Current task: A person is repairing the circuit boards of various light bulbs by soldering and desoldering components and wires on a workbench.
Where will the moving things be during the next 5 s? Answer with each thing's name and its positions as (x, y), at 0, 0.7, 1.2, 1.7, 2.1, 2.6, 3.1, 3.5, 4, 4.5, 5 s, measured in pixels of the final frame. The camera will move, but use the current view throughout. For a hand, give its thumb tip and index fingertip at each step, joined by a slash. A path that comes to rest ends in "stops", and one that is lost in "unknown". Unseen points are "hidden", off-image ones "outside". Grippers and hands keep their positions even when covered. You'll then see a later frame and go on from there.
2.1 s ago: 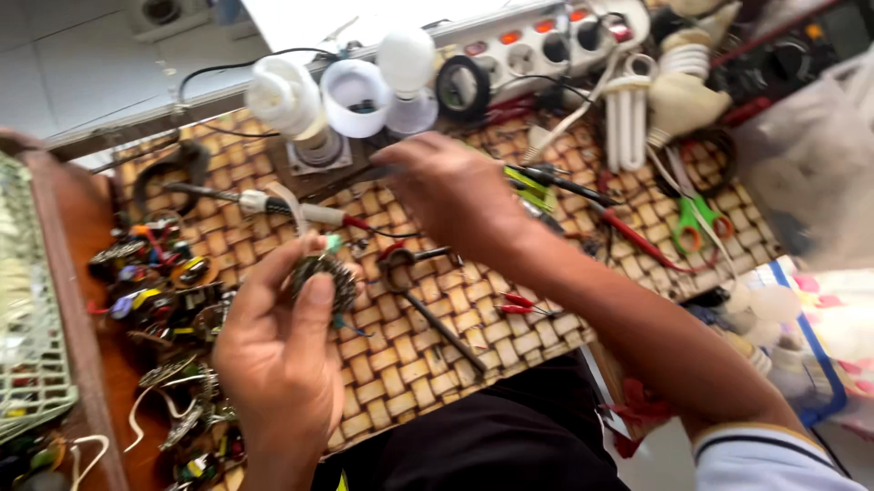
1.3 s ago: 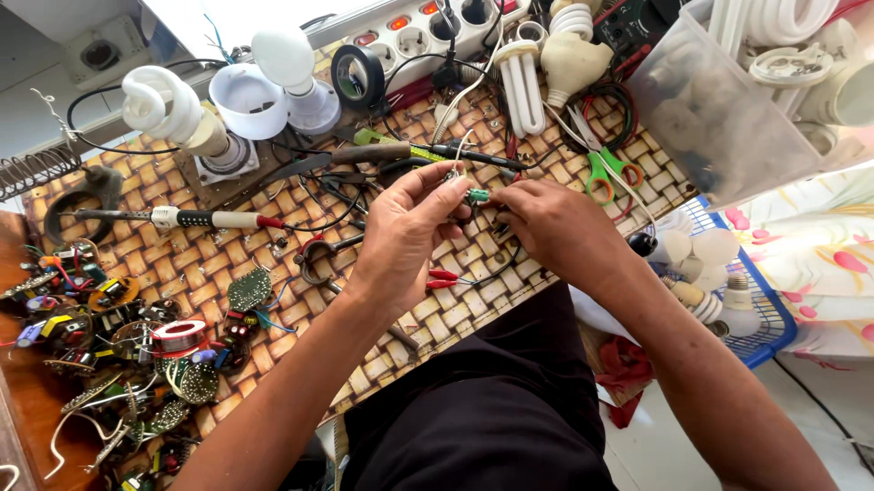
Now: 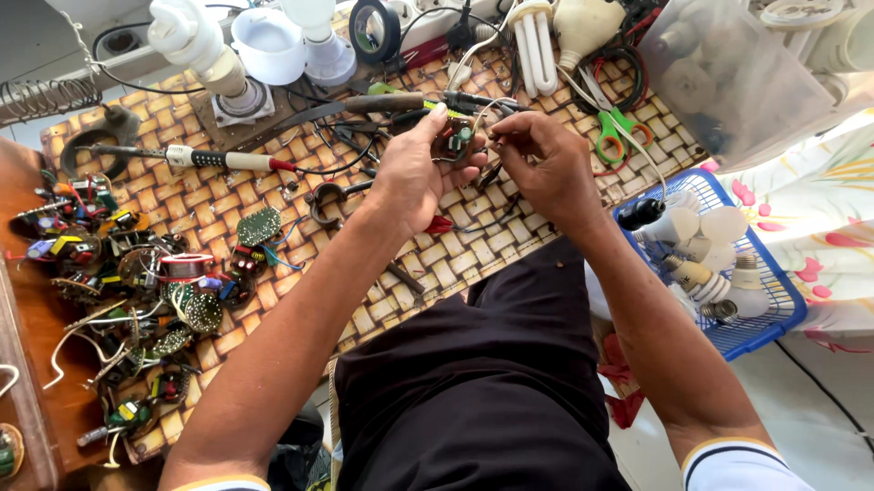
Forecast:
small round circuit board with green capacitor: (456, 140) (470, 149) (469, 149) (468, 148) (468, 152) (469, 157) (470, 158) (466, 157) (464, 158) (460, 151) (462, 149)
test lead with black alligator clips: (493, 142) (521, 111) (498, 132) (498, 140) (496, 146) (497, 150) (498, 151) (497, 141) (497, 180) (510, 149) (494, 148)
left hand: (443, 107)/(469, 122) (473, 131)/(471, 133) (471, 127)/(470, 131) (470, 126)/(467, 135) (471, 128)/(468, 139) (470, 131)/(468, 142) (471, 133)/(468, 144) (469, 127)/(468, 131) (457, 119)/(462, 141) (445, 114)/(451, 141) (448, 113)/(452, 137)
right hand: (504, 137)/(499, 121) (530, 116)/(528, 102) (506, 130)/(499, 121) (509, 133)/(501, 129) (507, 138)/(498, 135) (513, 140)/(503, 138) (506, 142)/(498, 138) (512, 132)/(507, 115) (514, 185)/(500, 167) (515, 157)/(511, 145) (503, 147)/(501, 136)

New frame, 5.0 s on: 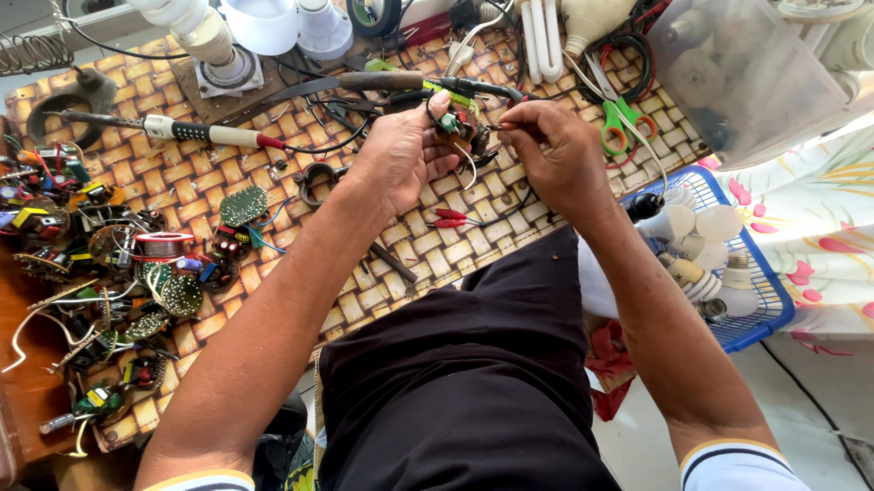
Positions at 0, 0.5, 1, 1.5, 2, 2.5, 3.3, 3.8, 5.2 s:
right hand: (506, 127)/(505, 116) (499, 124)/(500, 115) (503, 127)/(504, 125) (500, 128)/(502, 127) (508, 126)/(505, 127) (505, 128)/(503, 129) (511, 104)/(503, 85) (499, 114)/(495, 107) (500, 121)/(494, 113)

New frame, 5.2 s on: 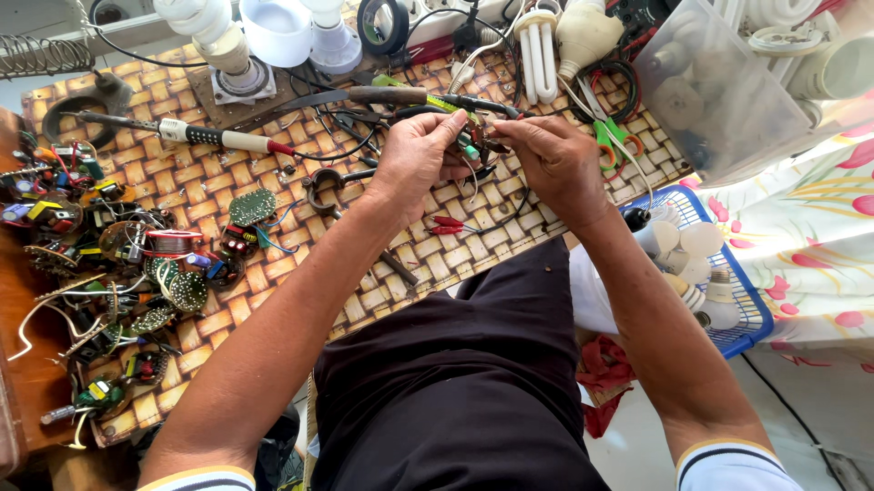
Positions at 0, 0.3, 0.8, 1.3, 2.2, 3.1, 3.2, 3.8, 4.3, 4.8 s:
left hand: (463, 109)/(470, 130) (463, 106)/(467, 127) (455, 91)/(459, 117) (461, 96)/(463, 115) (463, 101)/(468, 119) stops
right hand: (502, 133)/(496, 125) (518, 144)/(516, 134) (487, 178)/(484, 165) (548, 123)/(549, 114) (508, 112)/(495, 110) (498, 120)/(492, 115) (503, 121)/(498, 111) (501, 114)/(492, 99) (497, 109)/(492, 104) (499, 109)/(488, 111)

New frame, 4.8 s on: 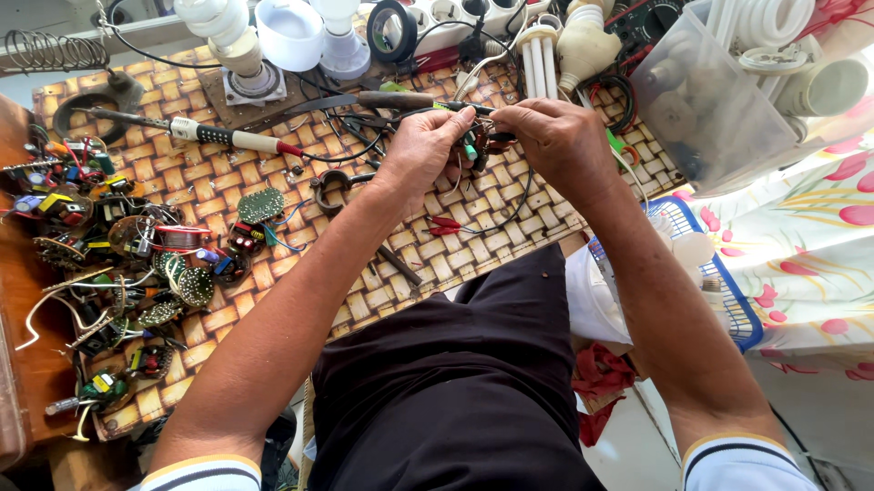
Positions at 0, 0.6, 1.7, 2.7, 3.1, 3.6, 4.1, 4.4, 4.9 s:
small round circuit board with green capacitor: (472, 145) (470, 145) (470, 126) (479, 130) (481, 148) (479, 160) (471, 155) stops
test lead with pair of red alligator clips: (444, 225) (433, 216) (562, 153) (533, 157) (541, 137) (540, 139) (538, 151) (531, 156) (532, 156)
test lead with black alligator clips: (501, 139) (500, 135) (500, 119) (506, 124) (510, 132) hidden hidden hidden hidden
left hand: (475, 107)/(479, 126) (474, 113)/(475, 128) (485, 136)/(476, 109) (497, 143)/(486, 117) (519, 160)/(505, 132) (513, 171)/(514, 154) (504, 163)/(512, 147) (505, 158)/(515, 143) (502, 167)/(511, 151)
right hand: (505, 117)/(495, 118) (464, 223)/(460, 213) (559, 151)/(550, 139) (523, 163)/(530, 150) (534, 140)/(540, 132) (527, 145)/(533, 134) (533, 155)/(536, 145) (523, 159)/(527, 151) (528, 159)/(528, 153)

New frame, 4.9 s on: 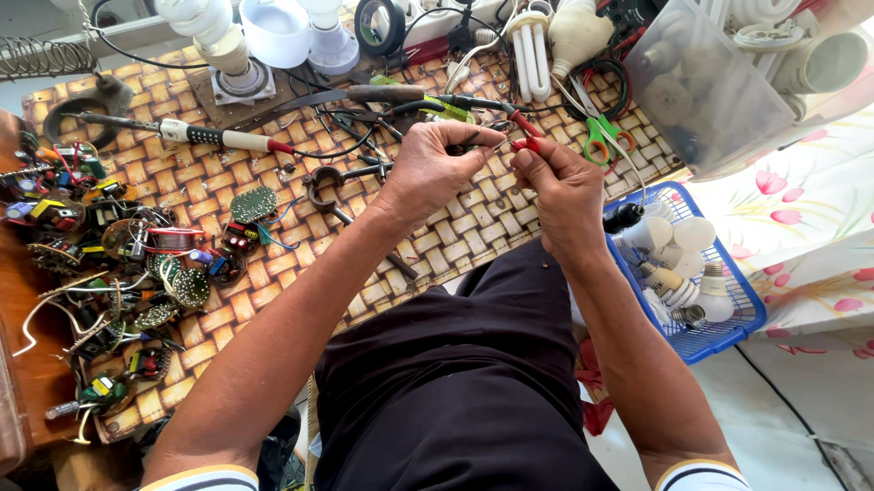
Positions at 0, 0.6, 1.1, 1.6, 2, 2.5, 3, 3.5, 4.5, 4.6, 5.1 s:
small round circuit board with green capacitor: (462, 147) (462, 149) (462, 147) (460, 147) (462, 151) (461, 152) (465, 154) (472, 158) (468, 159) (469, 158) (473, 164)
test lead with pair of red alligator clips: (524, 145) (524, 143) (521, 143) (525, 144) (522, 146) (524, 146) (534, 146) (521, 158) (497, 161) stops
right hand: (520, 148)/(521, 141) (518, 146)/(521, 139) (516, 146)/(518, 135) (521, 147)/(523, 136) (512, 152)/(517, 137) (515, 151)/(521, 140) (538, 137)/(532, 120) (521, 142)/(518, 129) (497, 151)/(501, 138) stops

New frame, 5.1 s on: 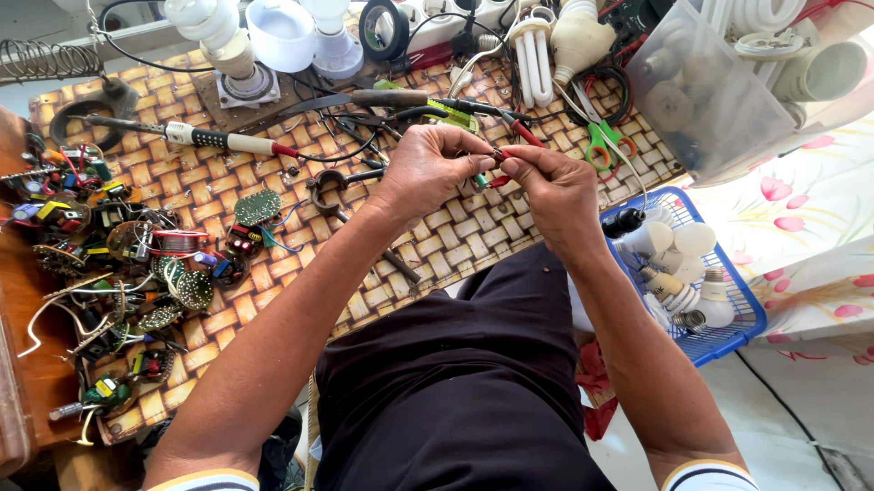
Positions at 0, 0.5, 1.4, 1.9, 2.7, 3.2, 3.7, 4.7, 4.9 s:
small round circuit board with green capacitor: (477, 169) (476, 170) (478, 169) (478, 154) (468, 141) stops
test lead with pair of red alligator clips: (501, 169) (501, 170) (499, 169) (496, 163) (484, 149) stops
test lead with black alligator clips: hidden hidden (514, 142) (508, 137) (496, 129) (493, 126) (491, 126) (487, 124) (482, 120)
left hand: (499, 162)/(499, 145) (498, 163)/(498, 147) (496, 160)/(495, 145) (476, 158)/(478, 147) (457, 139)/(460, 132) stops
right hand: (504, 158)/(507, 147) (505, 157)/(506, 147) (502, 160)/(503, 148) (502, 155)/(498, 141) (482, 23)/(481, 18) (460, 82)/(458, 86) (473, 90)/(471, 93) (437, 101)/(448, 100) (438, 63)/(437, 59)

